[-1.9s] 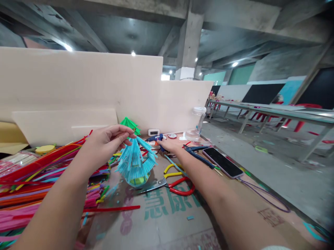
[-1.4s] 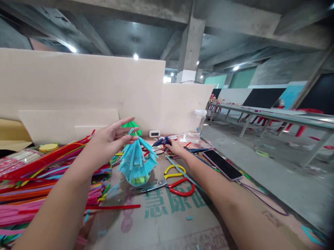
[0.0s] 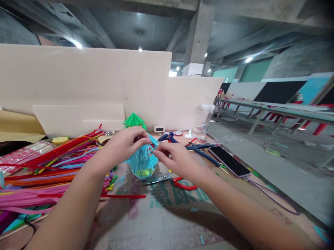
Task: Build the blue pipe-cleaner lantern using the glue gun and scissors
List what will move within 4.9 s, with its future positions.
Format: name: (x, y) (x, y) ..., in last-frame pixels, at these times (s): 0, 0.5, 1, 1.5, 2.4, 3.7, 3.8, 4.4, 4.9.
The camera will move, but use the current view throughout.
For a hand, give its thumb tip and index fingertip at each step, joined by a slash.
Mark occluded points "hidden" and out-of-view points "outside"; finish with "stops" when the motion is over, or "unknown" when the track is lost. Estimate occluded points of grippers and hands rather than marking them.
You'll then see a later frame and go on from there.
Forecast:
left hand: (151, 138)/(148, 143) (128, 121)/(129, 112) (143, 129)/(143, 130) (143, 130)/(142, 130) (143, 130)/(143, 131) (144, 130)/(143, 131) (143, 130)/(143, 131) (145, 131)/(144, 131) (147, 132)/(148, 133)
right hand: (155, 152)/(158, 159) (154, 156)/(158, 163) (153, 160)/(157, 167) (149, 159)/(153, 168) (150, 160)/(150, 166) (154, 157)/(149, 153) (154, 156)/(152, 155) (162, 144)/(158, 142) (159, 147)/(160, 149)

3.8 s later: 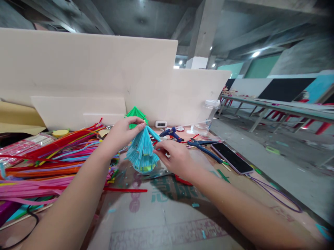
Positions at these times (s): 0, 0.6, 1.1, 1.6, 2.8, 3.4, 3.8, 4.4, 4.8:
blue pipe-cleaner lantern: (143, 150) (146, 150) (148, 151) (150, 152) (155, 152) (151, 145) (151, 147) stops
left hand: (146, 124)/(146, 125) (147, 125)/(147, 126) (150, 126)/(150, 127) (151, 129)/(152, 129) (150, 132)/(151, 132) (147, 123)/(145, 124) (147, 124)/(146, 125) (148, 125)/(148, 126) (150, 125)/(149, 126)
right hand: (156, 151)/(154, 150) (165, 139)/(161, 136) (163, 142)/(164, 144) (171, 136)/(166, 134) (181, 132)/(180, 133) (183, 129)/(187, 136) (167, 140)/(169, 150) (165, 149)/(170, 159) (167, 139)/(171, 149)

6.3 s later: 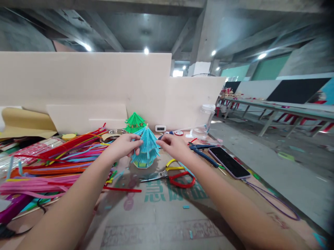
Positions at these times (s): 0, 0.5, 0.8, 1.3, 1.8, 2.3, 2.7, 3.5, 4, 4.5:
left hand: (146, 142)/(143, 145) (143, 137)/(141, 142) (142, 136)/(138, 144) (144, 136)/(138, 145) (141, 147)/(142, 145) (138, 142)/(135, 144) (126, 126)/(125, 133) (139, 142)/(137, 142) (131, 131)/(130, 135) (140, 137)/(135, 141)
right hand: (155, 143)/(159, 148) (152, 155)/(147, 139) (152, 154)/(147, 141) (154, 153)/(150, 140) (153, 153)/(152, 138) (152, 154)/(151, 140) (153, 152)/(152, 141) (153, 149)/(151, 140) (153, 147)/(155, 149) (153, 147)/(153, 148)

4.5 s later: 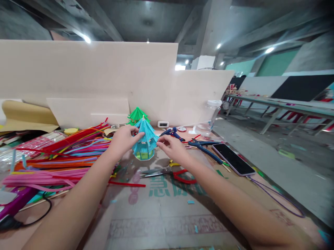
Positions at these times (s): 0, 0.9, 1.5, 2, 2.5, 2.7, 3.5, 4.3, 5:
blue pipe-cleaner lantern: (145, 140) (146, 143) (150, 142) (151, 141) (152, 141) (149, 141) (150, 140) (149, 142) (150, 143)
small metal snips: hidden hidden hidden hidden hidden hidden hidden (182, 143) (163, 140)
left hand: (144, 132)/(139, 136) (147, 133)/(145, 138) (147, 133)/(145, 134) (149, 141)/(147, 143) (148, 137)/(147, 137) (138, 125)/(136, 132) (150, 115)/(147, 117) (149, 119)/(148, 119) (153, 119)/(152, 121)
right hand: (157, 143)/(157, 144) (157, 139)/(157, 145) (157, 141)/(157, 143) (158, 141)/(156, 144) (157, 142)/(157, 143) (157, 141)/(156, 145) (183, 143)/(184, 147) (185, 142)/(183, 142) (166, 142)/(164, 139)

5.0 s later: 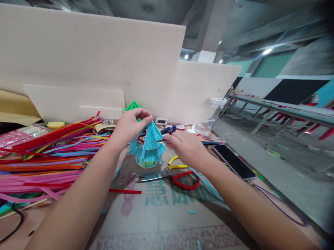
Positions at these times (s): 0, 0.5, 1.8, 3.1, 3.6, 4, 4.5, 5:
blue pipe-cleaner lantern: (149, 145) (150, 147) (149, 146) (148, 146) (148, 146) (148, 146) (148, 147) (129, 140)
small metal snips: (163, 141) (163, 144) (176, 128) (172, 133) (186, 124) (185, 125) (181, 128) (178, 130)
left hand: (153, 117)/(151, 118) (157, 119)/(155, 120) (154, 118)/(153, 119) (177, 140)/(179, 141) (136, 103)/(138, 116) (137, 111)/(141, 108) (153, 118)/(152, 121) (131, 104)/(128, 112)
right hand: (166, 144)/(164, 139) (169, 148)/(165, 143) (173, 141)/(172, 133) (177, 142)/(173, 130) (187, 132)/(184, 122) (186, 133)/(184, 123) (183, 135)/(180, 125) (181, 137)/(176, 127)

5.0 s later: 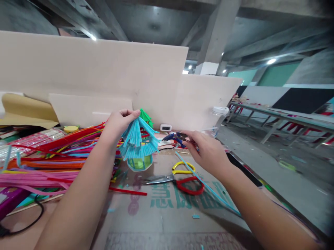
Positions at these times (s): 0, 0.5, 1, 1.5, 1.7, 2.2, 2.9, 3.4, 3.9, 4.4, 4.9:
blue pipe-cleaner lantern: (139, 143) (145, 145) (155, 152) (159, 156) (160, 157) (161, 157) (150, 149) (154, 150) (157, 151) (156, 151) (161, 150)
small metal snips: (182, 135) (181, 138) (170, 149) (170, 149) (170, 149) (171, 150) (184, 136) (181, 139) (174, 145) (184, 143) (182, 143)
left hand: (142, 113)/(138, 118) (149, 117)/(146, 121) (161, 125)/(159, 128) (170, 128)/(166, 132) (171, 129)/(168, 132) (171, 129)/(167, 133) (142, 112)/(145, 113) (156, 120)/(156, 122) (163, 124)/(162, 128) (163, 124)/(161, 126) (170, 124)/(169, 127)
right hand: (185, 142)/(181, 133) (184, 143)/(180, 135) (176, 151)/(172, 146) (175, 152)/(172, 148) (176, 152)/(174, 148) (177, 151)/(173, 147) (187, 141)/(183, 135) (184, 143)/(181, 137) (178, 149)/(175, 145) (172, 147)/(177, 150) (171, 149)/(180, 158)

